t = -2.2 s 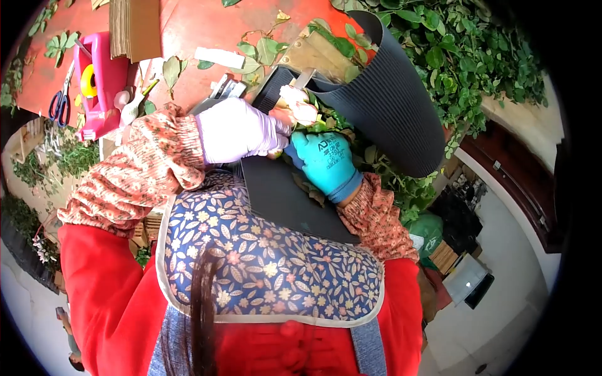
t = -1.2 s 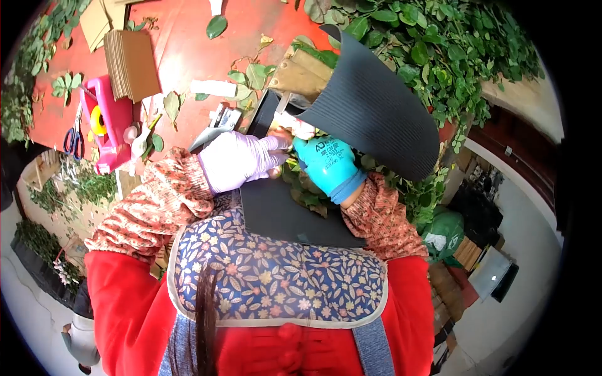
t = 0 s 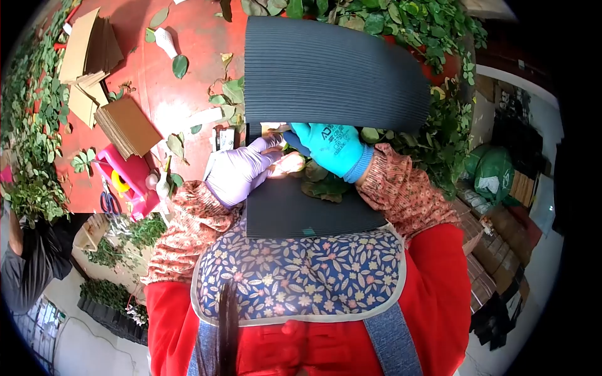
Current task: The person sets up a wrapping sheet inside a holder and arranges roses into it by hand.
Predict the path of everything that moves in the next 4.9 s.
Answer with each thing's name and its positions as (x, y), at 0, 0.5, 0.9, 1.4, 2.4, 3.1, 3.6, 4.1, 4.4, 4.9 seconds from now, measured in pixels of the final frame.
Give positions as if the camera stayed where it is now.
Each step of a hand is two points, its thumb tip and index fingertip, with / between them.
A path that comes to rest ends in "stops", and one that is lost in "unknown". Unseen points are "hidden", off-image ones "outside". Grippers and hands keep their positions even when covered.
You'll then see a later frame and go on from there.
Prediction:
pale pink rose: (275, 126) (275, 126) (275, 126) (280, 124) (303, 119) (339, 116) (282, 105) (283, 108) (282, 107) (291, 105)
left hand: (267, 167)/(283, 154) (262, 167)/(277, 153) (265, 168)/(279, 153) (277, 155)/(287, 137) (277, 155)/(290, 137) (276, 150)/(286, 132) (273, 152)/(281, 137) (285, 149)/(287, 134) (286, 137)/(292, 131) (296, 141)/(301, 122)
right hand: (293, 131)/(286, 111) (306, 140)/(306, 131) (300, 134)/(300, 117) (306, 124)/(285, 105) (328, 129)/(326, 111) (359, 134)/(361, 114) (310, 111)/(302, 93) (307, 111)/(307, 99) (308, 111)/(304, 94) (316, 115)/(315, 97)

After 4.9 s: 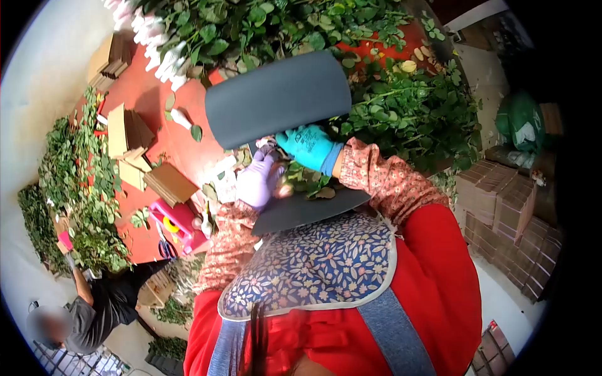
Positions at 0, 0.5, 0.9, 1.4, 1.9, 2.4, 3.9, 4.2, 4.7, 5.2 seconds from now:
black corrugated wrapping sheet: (282, 113) (292, 118) (297, 213) (278, 205) (292, 178) (289, 182) (296, 187) (296, 189) (289, 176) (287, 172)
brown cardboard piece: hidden hidden hidden hidden hidden (162, 186) (261, 164) (260, 162) (272, 159) (270, 160)
left hand: (278, 170)/(275, 154) (271, 164)/(275, 152) (261, 174)/(265, 160) (258, 183)/(262, 166) (217, 195)/(217, 186) (165, 196)/(145, 196) (254, 179)/(264, 185) (252, 177)/(263, 184) (271, 182)/(259, 174) (272, 188)/(250, 174)
right hand: (289, 143)/(281, 130) (356, 80)/(340, 55) (355, 118)/(312, 107) (262, 189)/(236, 163) (284, 186)/(268, 156) (291, 188)/(274, 155) (287, 156)/(272, 145) (278, 162)/(267, 148) (292, 200)/(284, 194) (299, 211)/(287, 190)

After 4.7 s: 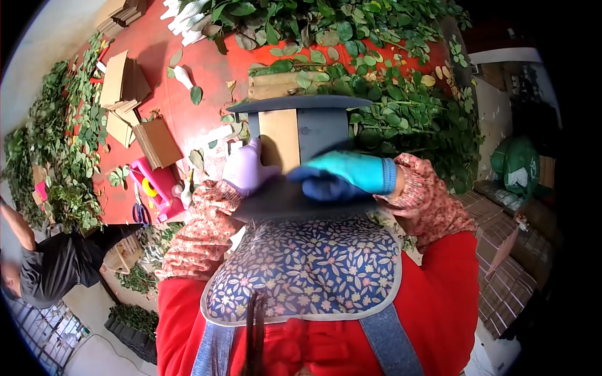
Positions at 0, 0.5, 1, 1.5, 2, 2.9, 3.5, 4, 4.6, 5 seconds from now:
black corrugated wrapping sheet: (306, 160) (302, 154) (308, 166) (309, 163) (309, 160) (324, 159) (317, 160) stops
brown cardboard piece: (279, 138) (278, 139) (283, 152) (285, 149) (282, 149) (295, 148) (285, 143) stops
bunch of roses with white net sleeves: hidden hidden hidden hidden hidden hidden hidden outside (303, 51) (296, 51)
left hand: (273, 163)/(261, 152) (274, 169)/(253, 149) (283, 183)/(261, 162) (284, 177)/(267, 142) (287, 168)/(274, 125) (284, 166)/(280, 126) (284, 171)/(282, 129) (284, 177)/(277, 141) (284, 179)/(279, 148) (278, 169)/(276, 138)
right hand: (306, 188)/(293, 179) (305, 202)/(296, 175) (301, 173)/(281, 147) (303, 170)/(287, 147) (301, 170)/(290, 145) (368, 122)/(361, 115) (413, 48)/(405, 29) outside (329, 34)/(316, 22) (335, 35)/(323, 32)

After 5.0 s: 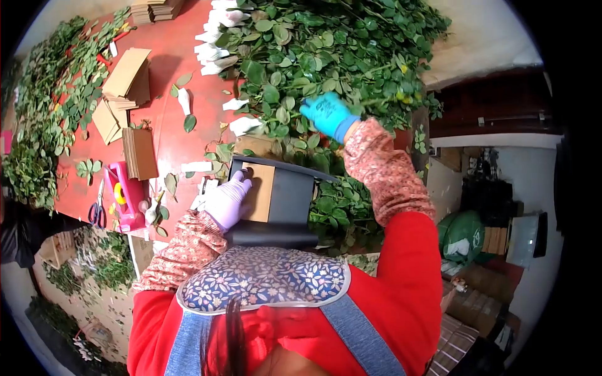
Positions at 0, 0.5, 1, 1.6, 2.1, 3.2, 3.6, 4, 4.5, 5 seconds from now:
bunch of roses with white net sleeves: (282, 118) (283, 108) (310, 90) (277, 213) (278, 206) (283, 203) (294, 201) stops
left hand: (245, 207)/(250, 181) (244, 206)/(250, 180) (246, 205)/(248, 181) (240, 188)/(245, 177) (226, 189)/(234, 179) (245, 216)/(260, 197) (242, 220)/(260, 201) (248, 219)/(267, 202) (243, 223)/(255, 204) (250, 221)/(261, 202)
right hand: (315, 113)/(306, 108) (299, 91)/(297, 83) (339, 92)/(336, 78) (316, 215)/(312, 210) (321, 214)/(313, 209) (316, 197)/(304, 192) (324, 208)/(334, 189) (316, 219)/(315, 202) (341, 80)/(343, 66) (340, 93)/(335, 78)

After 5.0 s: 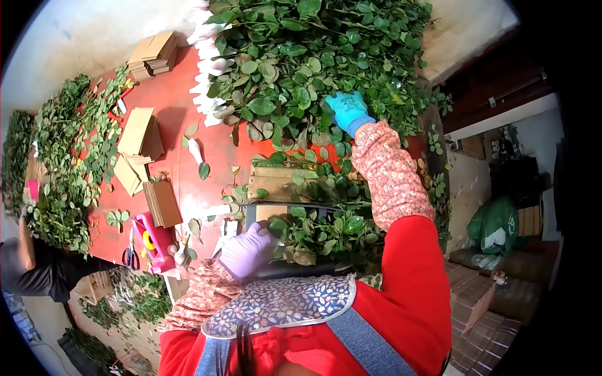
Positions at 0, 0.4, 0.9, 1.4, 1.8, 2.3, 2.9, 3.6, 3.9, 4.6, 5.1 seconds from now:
leafy rose with white net sleeve: hidden hidden (263, 92) (289, 98) (322, 75) (278, 236) (289, 215) (296, 220) (301, 216) (303, 223) (303, 223)
pink rose with brownish leaves: hidden hidden (245, 147) (245, 147) (245, 147) (245, 147) (245, 147) (245, 147) (245, 147) (258, 143) (347, 99)
white foam net sleeve: hidden hidden (222, 150) (222, 150) (222, 150) (222, 150) (222, 150) (222, 150) (222, 150) (229, 148) (296, 105)
left hand: (265, 257)/(273, 239) (262, 256)/(269, 238) (260, 255)/(263, 239) (259, 257)/(263, 240) (261, 254)/(264, 240) (258, 254)/(258, 242) (257, 254)/(266, 236) (264, 239)/(269, 219) (268, 249)/(274, 224) (273, 252)/(284, 222) (271, 260)/(282, 230)
right hand: (336, 116)/(329, 101) (301, 103)/(291, 89) (276, 114)/(270, 106) (296, 105)/(283, 91) (345, 97)/(350, 79) (309, 237)/(301, 225) (317, 215)/(308, 203) (320, 215)/(311, 208) (328, 218)/(318, 208) (278, 133)/(278, 128) (402, 106)/(390, 100)

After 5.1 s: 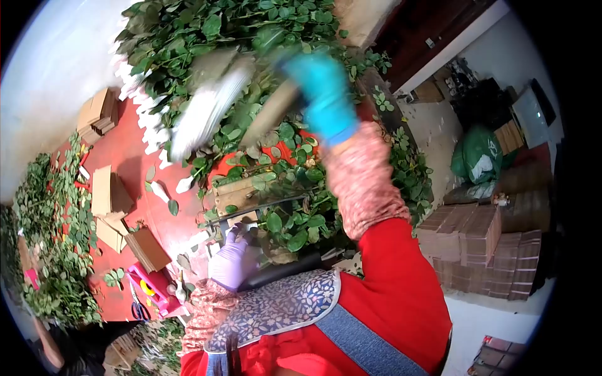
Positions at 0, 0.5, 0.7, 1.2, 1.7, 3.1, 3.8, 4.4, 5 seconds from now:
bunch of roses with white net sleeves: (285, 240) (285, 240) (285, 240) (285, 240) (285, 240) (285, 240) (285, 240) (285, 240) (265, 250)
pink rose with brownish leaves: (249, 89) (276, 160) (254, 231) (248, 222) (252, 215) (244, 222) stops
white foam net sleeve: (205, 115) (227, 172) (231, 242) (225, 221) (237, 213) (229, 220) (226, 220) (189, 248) hidden
left hand: (253, 263)/(253, 232) (243, 263)/(239, 235) (244, 254)/(237, 230) (245, 257)/(239, 231) (246, 244)/(236, 227) (228, 224)/(230, 223) (233, 241)/(230, 231) (194, 256)/(192, 260) (234, 246)/(233, 246)
right hand: (312, 72)/(297, 71) (342, 150)/(328, 137) (289, 218)/(275, 208) (275, 221)/(273, 204) (259, 218)/(255, 210) (259, 214)/(254, 208) (265, 233)/(253, 220) (267, 223)/(257, 219) (267, 238)/(264, 234)

